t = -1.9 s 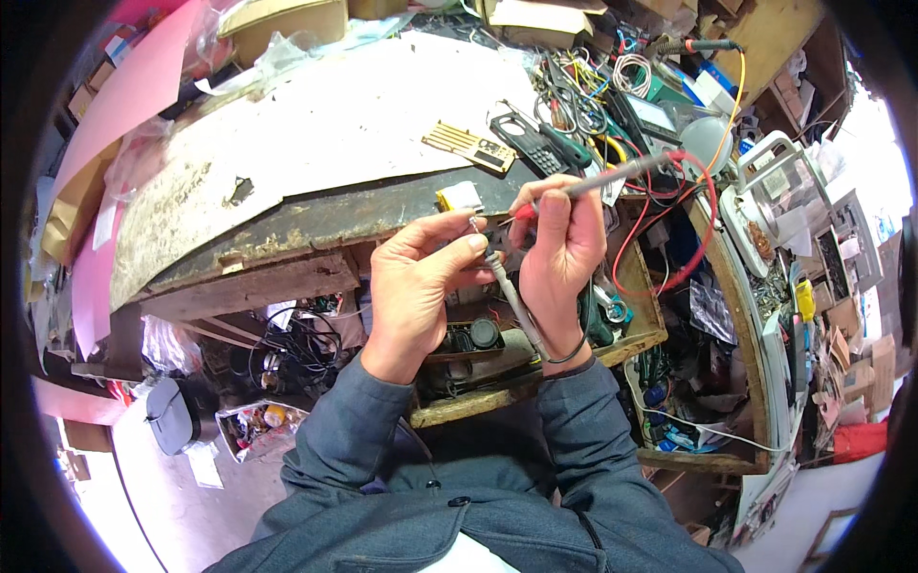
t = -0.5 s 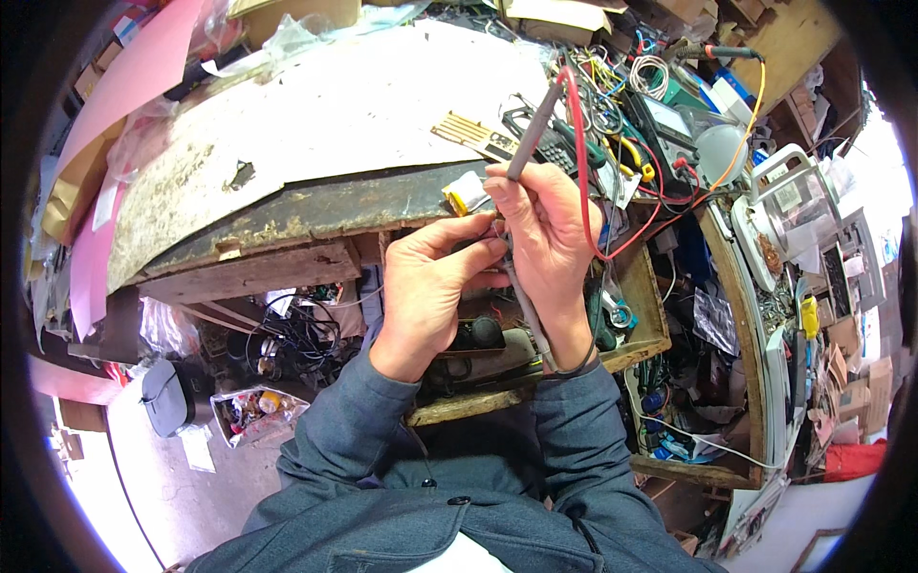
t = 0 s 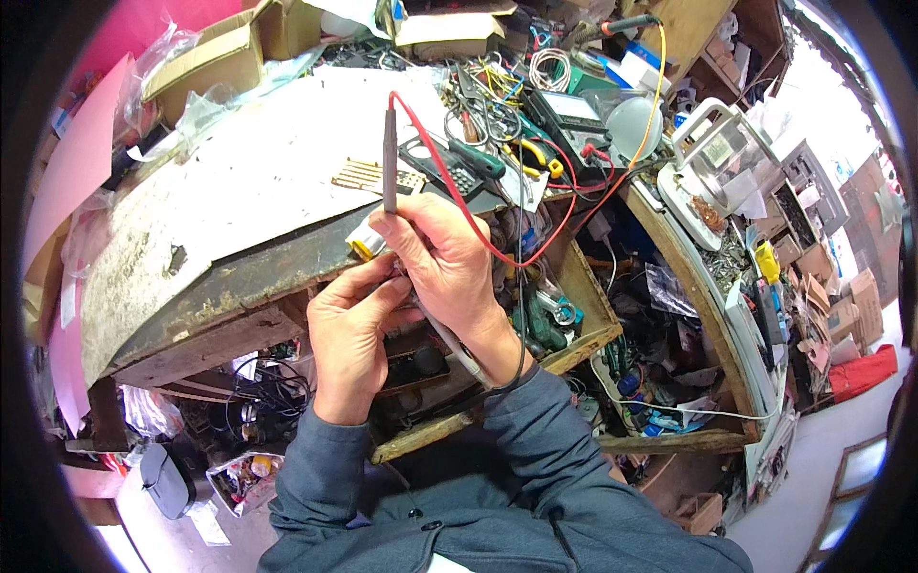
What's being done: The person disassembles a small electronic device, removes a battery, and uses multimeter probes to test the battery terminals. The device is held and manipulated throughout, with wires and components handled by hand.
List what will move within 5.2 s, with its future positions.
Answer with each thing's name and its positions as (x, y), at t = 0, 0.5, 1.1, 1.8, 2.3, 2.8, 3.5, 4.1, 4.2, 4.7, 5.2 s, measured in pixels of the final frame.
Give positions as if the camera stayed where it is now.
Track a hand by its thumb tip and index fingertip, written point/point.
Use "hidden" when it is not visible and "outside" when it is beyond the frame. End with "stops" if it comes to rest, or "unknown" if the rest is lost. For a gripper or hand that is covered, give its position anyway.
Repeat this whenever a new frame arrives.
grey multimeter probe with red tip and lead: (390, 172) (487, 225) (473, 237) (469, 241) (465, 246) (462, 254) (453, 262) (448, 279) (440, 285) (435, 292) (415, 283)
grey multimeter probe with black tip and lead: (445, 335) (443, 323) (442, 318) (440, 319) (441, 321) (440, 323) (426, 329) (410, 326) (405, 324) (398, 321) (392, 297)
left hand: (397, 279)/(395, 256) (384, 268)/(381, 242) (373, 262)/(374, 237) (370, 261)/(373, 238) (373, 261)/(376, 239) (374, 264)/(374, 242) (366, 270)/(365, 243) (348, 266)/(343, 237) (343, 264)/(339, 236) (338, 264)/(336, 236) (325, 246)/(321, 224)
right hand: (380, 220)/(385, 209) (429, 218)/(421, 207) (416, 238)/(410, 235) (411, 240)/(406, 236) (409, 242)/(403, 240) (406, 245)/(400, 242) (399, 251)/(392, 248) (393, 269)/(383, 254) (389, 277)/(379, 264) (389, 282)/(377, 265) (367, 328)/(374, 246)

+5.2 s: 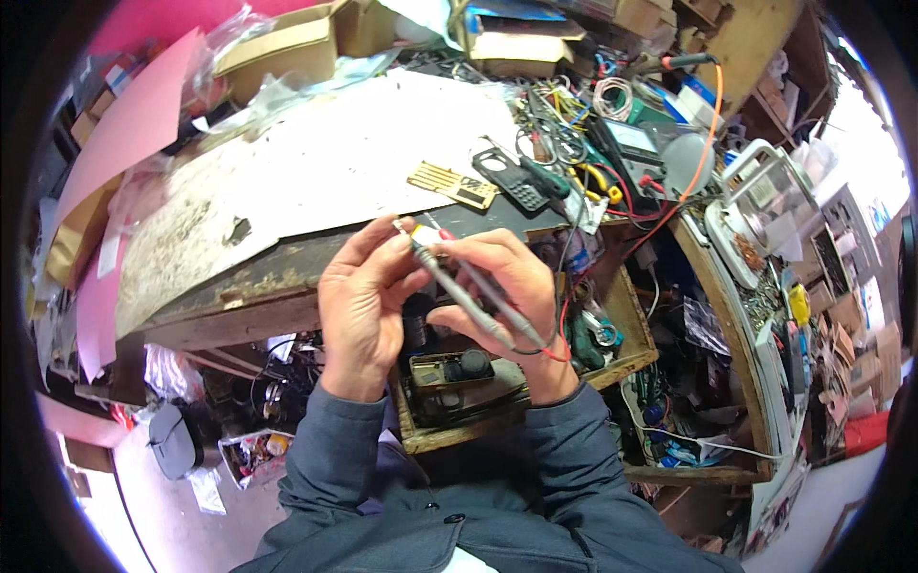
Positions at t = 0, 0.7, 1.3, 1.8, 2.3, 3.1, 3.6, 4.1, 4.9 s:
small silver pouch battery with yellow tape: (420, 233) (424, 242) (412, 225) (395, 245) (428, 283) (479, 317) (475, 317) (473, 312) (478, 327)
grey multimeter probe with red tip and lead: (482, 284) (556, 283) (554, 273) (548, 273) (565, 273) hidden hidden hidden hidden
grey multimeter probe with black tip and lead: (459, 294) (534, 260) (537, 255) (530, 257) (546, 284) hidden hidden hidden hidden
left hand: (395, 239)/(393, 218) (415, 258)/(405, 219) (405, 236)/(403, 221) (387, 254)/(386, 239) (412, 290)/(426, 283) (468, 333)/(473, 316) (464, 330)/(464, 316) (460, 324)/(460, 297) (462, 330)/(467, 318)
right hand: (430, 320)/(449, 245) (524, 243)/(508, 230) (529, 238)/(515, 226) (521, 241)/(509, 233) (526, 272)/(537, 300) (487, 326)/(485, 306) (482, 324)/(484, 308) (485, 328)/(483, 310) (487, 326)/(485, 318)

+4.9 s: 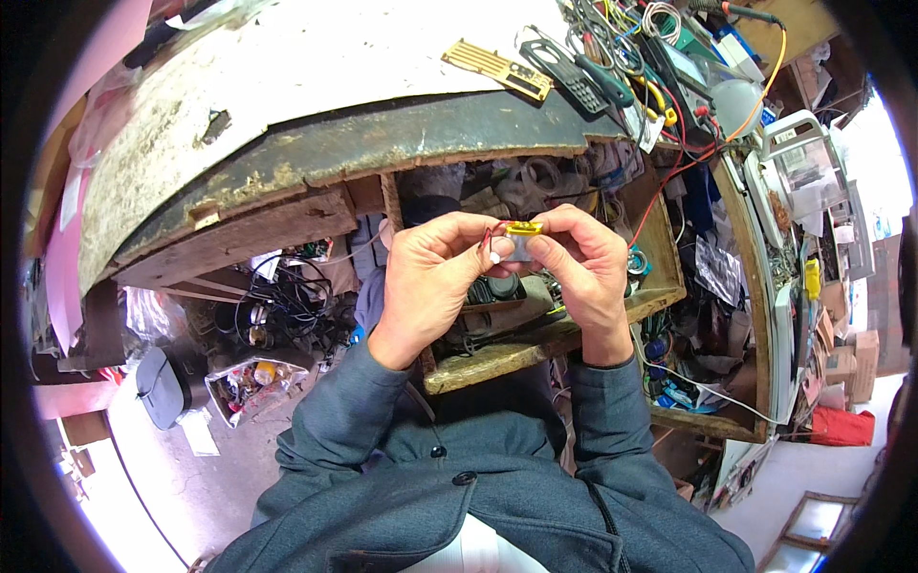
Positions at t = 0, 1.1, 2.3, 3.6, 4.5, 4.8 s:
right hand: (533, 241)/(530, 231) (522, 241)/(518, 226) (519, 247)/(522, 230) stops

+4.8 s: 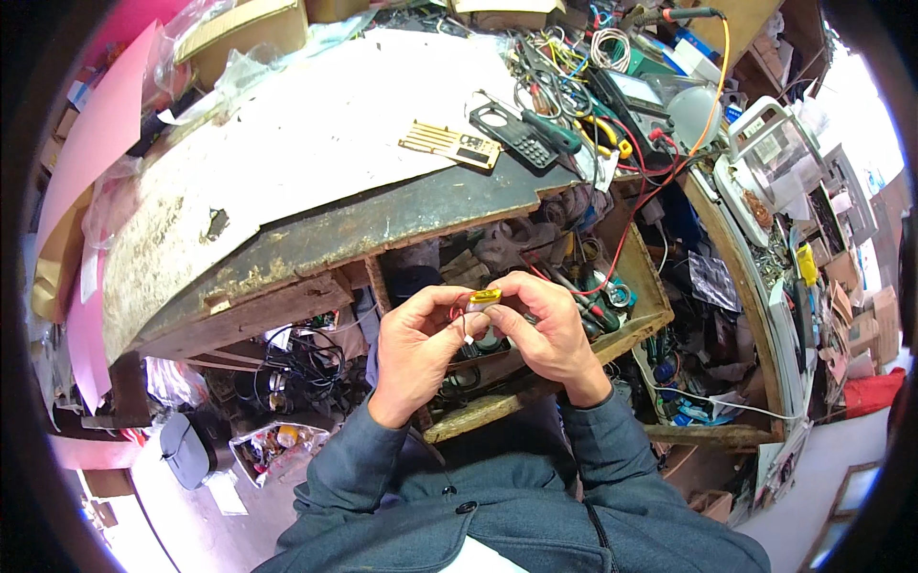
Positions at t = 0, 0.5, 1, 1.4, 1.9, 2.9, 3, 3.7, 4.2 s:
small silver pouch battery with yellow tape: (483, 299) (468, 300) (355, 181) stops
round black speaker: (488, 337) (488, 337) (488, 337) (485, 333) (492, 335) (464, 314) (464, 314) (467, 282) (457, 201)
small green circuit board: hidden hidden (464, 342) (464, 342) hidden hidden hidden (449, 298) (430, 260)
left hand: (478, 318)/(475, 294) (465, 314)/(462, 298) (347, 181)/(336, 145) (325, 172)/(314, 139) (470, 328)/(464, 286) (440, 281)/(480, 312) (439, 280)/(480, 311) (422, 266)/(435, 260) (450, 281)/(448, 235)
right hand: (491, 308)/(487, 298) (504, 286)/(496, 289) (494, 291)/(503, 289) (481, 332)/(490, 301) (493, 319)/(499, 311) (491, 314)/(479, 281) (491, 314)/(479, 279) (463, 289)/(471, 234) (453, 188)/(462, 169)

